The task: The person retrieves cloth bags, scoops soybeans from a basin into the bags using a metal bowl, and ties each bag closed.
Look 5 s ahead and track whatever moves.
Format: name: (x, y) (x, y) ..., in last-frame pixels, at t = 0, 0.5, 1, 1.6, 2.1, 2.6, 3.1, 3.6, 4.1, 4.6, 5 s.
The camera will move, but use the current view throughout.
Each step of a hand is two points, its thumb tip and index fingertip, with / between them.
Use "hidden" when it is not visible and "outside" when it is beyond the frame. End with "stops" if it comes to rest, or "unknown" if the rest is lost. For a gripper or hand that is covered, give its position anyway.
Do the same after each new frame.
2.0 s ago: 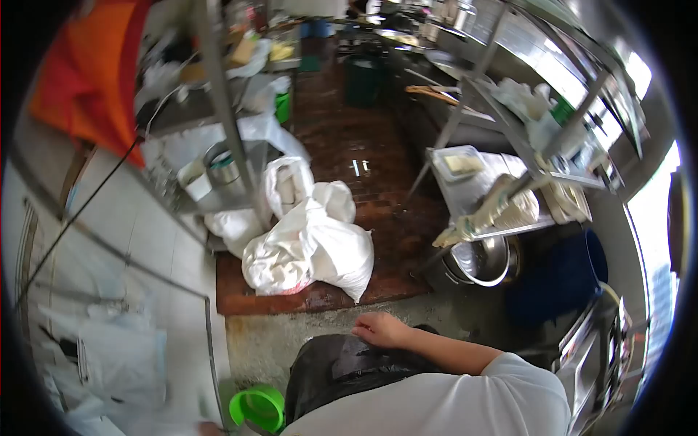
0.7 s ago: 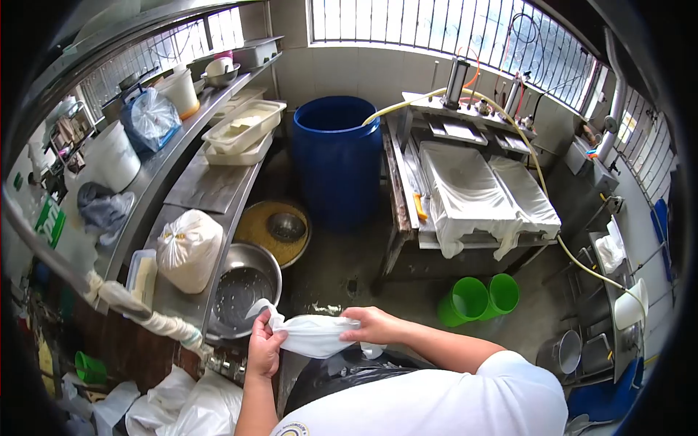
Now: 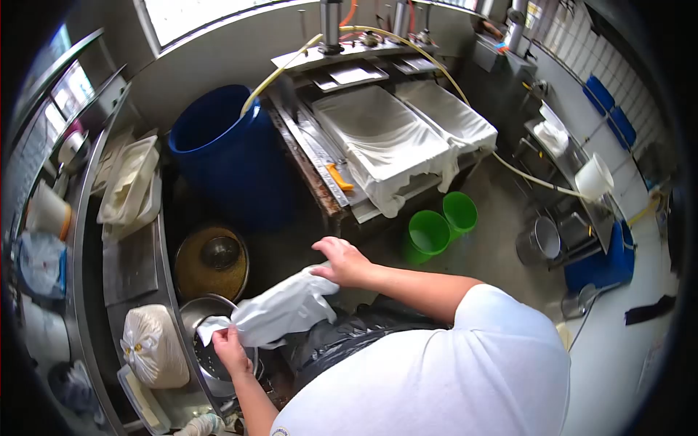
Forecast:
white plastic bag: (278, 310) (298, 286) (320, 239) (265, 322) (199, 403) (217, 422) (219, 413) (155, 392) (174, 372) (173, 400) (167, 394)
tied bag of soybeans: (155, 346) (155, 346) (155, 346) (155, 346) (155, 346) (157, 354) (158, 348) (172, 291) (144, 324) (172, 357) (170, 354)
left hand: (232, 325)/(230, 327) (249, 287)/(256, 286) (351, 265)/(334, 258) (257, 365)/(249, 354) outside outside (226, 397)/(225, 405) (163, 415)/(166, 411) (168, 389)/(173, 380) (205, 396)/(205, 407) (193, 358)/(202, 364)
right hand: (314, 271)/(318, 248) (340, 262)/(345, 262) (335, 264)/(327, 247) (275, 287)/(275, 288) (168, 331)/(168, 327) (131, 352)/(126, 356) (139, 352)/(133, 350) (136, 286)/(133, 285) (112, 320)/(108, 319) (152, 367)/(146, 366) (154, 367)/(147, 366)

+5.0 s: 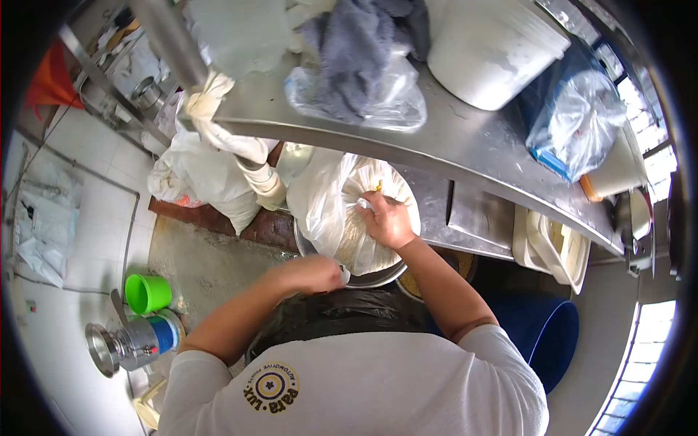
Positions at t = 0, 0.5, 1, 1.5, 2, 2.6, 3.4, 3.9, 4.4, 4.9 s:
white plastic bag: (318, 202) (336, 177) (342, 198) (330, 254) (370, 238) (364, 206) (229, 288) (152, 272) (112, 234) (137, 205)
tied bag of soybeans: (369, 216) (369, 240) (367, 230) (363, 211) (373, 186) hidden hidden hidden hidden hidden
left hand: (343, 284)/(331, 283) (430, 187)/(433, 185) (315, 274)/(309, 266) (351, 295)/(348, 294) (339, 214)/(351, 223) (367, 208)/(374, 215) (178, 296)/(191, 304) (104, 281)/(114, 295) (88, 220)/(91, 231) (115, 199)/(117, 201)
right hand: (361, 207)/(367, 196) (357, 223)/(359, 210) (361, 214)/(362, 202) (409, 137)/(410, 135) (380, 186)/(385, 178) (379, 227)/(376, 224) (262, 269)/(259, 273) (158, 245)/(163, 254) (161, 202)/(167, 204) (187, 242)/(190, 248)

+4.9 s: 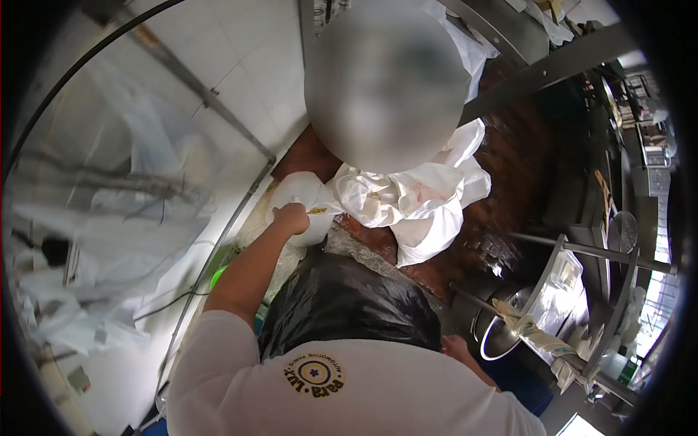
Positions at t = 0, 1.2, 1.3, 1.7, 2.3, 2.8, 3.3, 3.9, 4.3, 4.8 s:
white plastic bag: (303, 205) (300, 181) (300, 181) (300, 181) (300, 181) (300, 181) hidden hidden hidden hidden
white plastic bag: hidden hidden hidden (96, 308) (247, 325) (464, 402) (440, 417) (458, 432) (478, 424) (517, 405)
left hand: (303, 217)/(300, 215) (253, 308)/(246, 301) (216, 325)/(209, 320) (129, 306)/(121, 306) (324, 329)/(315, 330) (426, 433)/(425, 430) (464, 395)/(460, 391) (453, 433)/(454, 429) (488, 420)/(485, 419) (532, 390)/(530, 394)
right hand: (443, 337)/(443, 342) (397, 370)/(396, 366) (394, 380)/(392, 377) (391, 393)/(393, 388) (410, 388)/(412, 379) (461, 433)/(462, 429) (452, 431)/(450, 426) outside (475, 431)/(471, 427) (509, 413)/(506, 414)

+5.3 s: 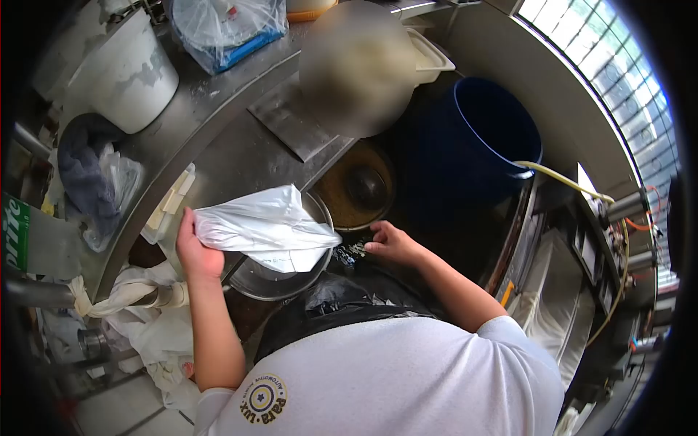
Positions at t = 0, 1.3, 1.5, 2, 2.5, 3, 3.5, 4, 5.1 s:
white plastic bag: (267, 229) (296, 239) (220, 196) (254, 226) (227, 208) (235, 199) (244, 173) (245, 169) (253, 160)
left hand: (193, 207)/(200, 206) (261, 274)/(260, 268) (154, 242)/(142, 235) (200, 261)/(199, 258) (183, 243)/(183, 238) (263, 210)/(248, 201) (286, 178)/(273, 168) (278, 183)/(265, 174) (274, 185)/(263, 174)
right hand: (367, 248)/(371, 236) (317, 180)/(312, 174) (246, 132)/(252, 114) (277, 187)/(270, 180) (254, 138)/(258, 142) (371, 209)/(375, 209) (358, 222)/(359, 220) (381, 203)/(389, 195) (366, 193)/(367, 189)

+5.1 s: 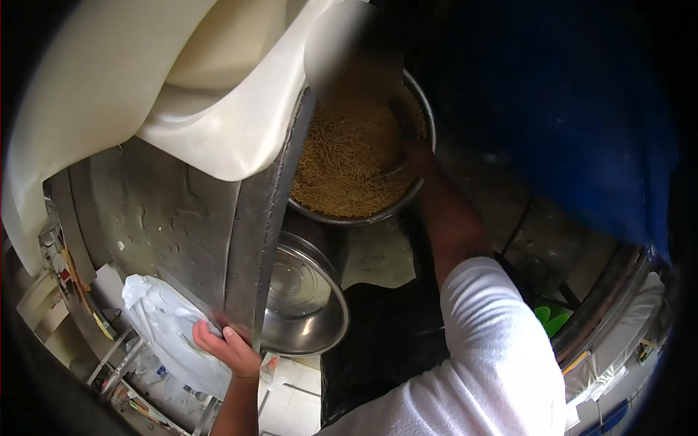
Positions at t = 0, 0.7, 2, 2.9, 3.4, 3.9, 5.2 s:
white plastic bag: (172, 332) (182, 340) (206, 385) (168, 360) stops
small metal bowl: (365, 140) (388, 182) (188, 392) (350, 339) (466, 197) (388, 101) (401, 193)
left hand: (225, 329)/(199, 319) (222, 337)/(199, 329) outside (274, 411)/(267, 405) (280, 325)/(210, 308) (277, 318)/(208, 298) (268, 322)/(202, 309)
right hand: (392, 147)/(392, 133) (430, 212)/(425, 195) (181, 412)/(164, 395) (430, 371)/(420, 339) (491, 206)/(504, 176) (404, 101)/(402, 84) (446, 221)/(440, 206)

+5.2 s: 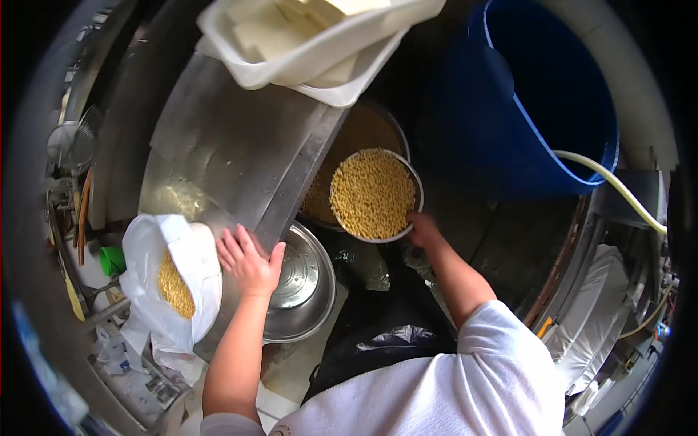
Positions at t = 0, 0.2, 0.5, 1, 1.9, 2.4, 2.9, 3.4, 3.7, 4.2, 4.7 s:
white plastic bag: (172, 279) (172, 279) (185, 311) (205, 297) (198, 324) (202, 319) (183, 313) stops
small metal bowl: (375, 195) (380, 217) (369, 241) (199, 316) hidden hidden (281, 236) (411, 215) (393, 133) (371, 155) (356, 171)
left hand: (280, 245)/(237, 227) (272, 252)/(232, 238) (156, 305)/(134, 291) (133, 332)/(133, 314) (152, 388)/(150, 378) (138, 376)/(137, 358) (201, 387)/(193, 381) (304, 239)/(258, 212) (307, 232)/(262, 205) (311, 231)/(269, 203) (313, 233)/(271, 204)
right hand: (406, 217)/(402, 209) (418, 249)/(410, 229) (421, 283)/(410, 250) (229, 322)/(222, 297) (148, 343)/(144, 328) (142, 355)/(138, 344) (342, 263)/(336, 238) (433, 230)/(436, 217) (406, 147)/(408, 126) (391, 150)/(391, 139) (380, 179)/(382, 175)

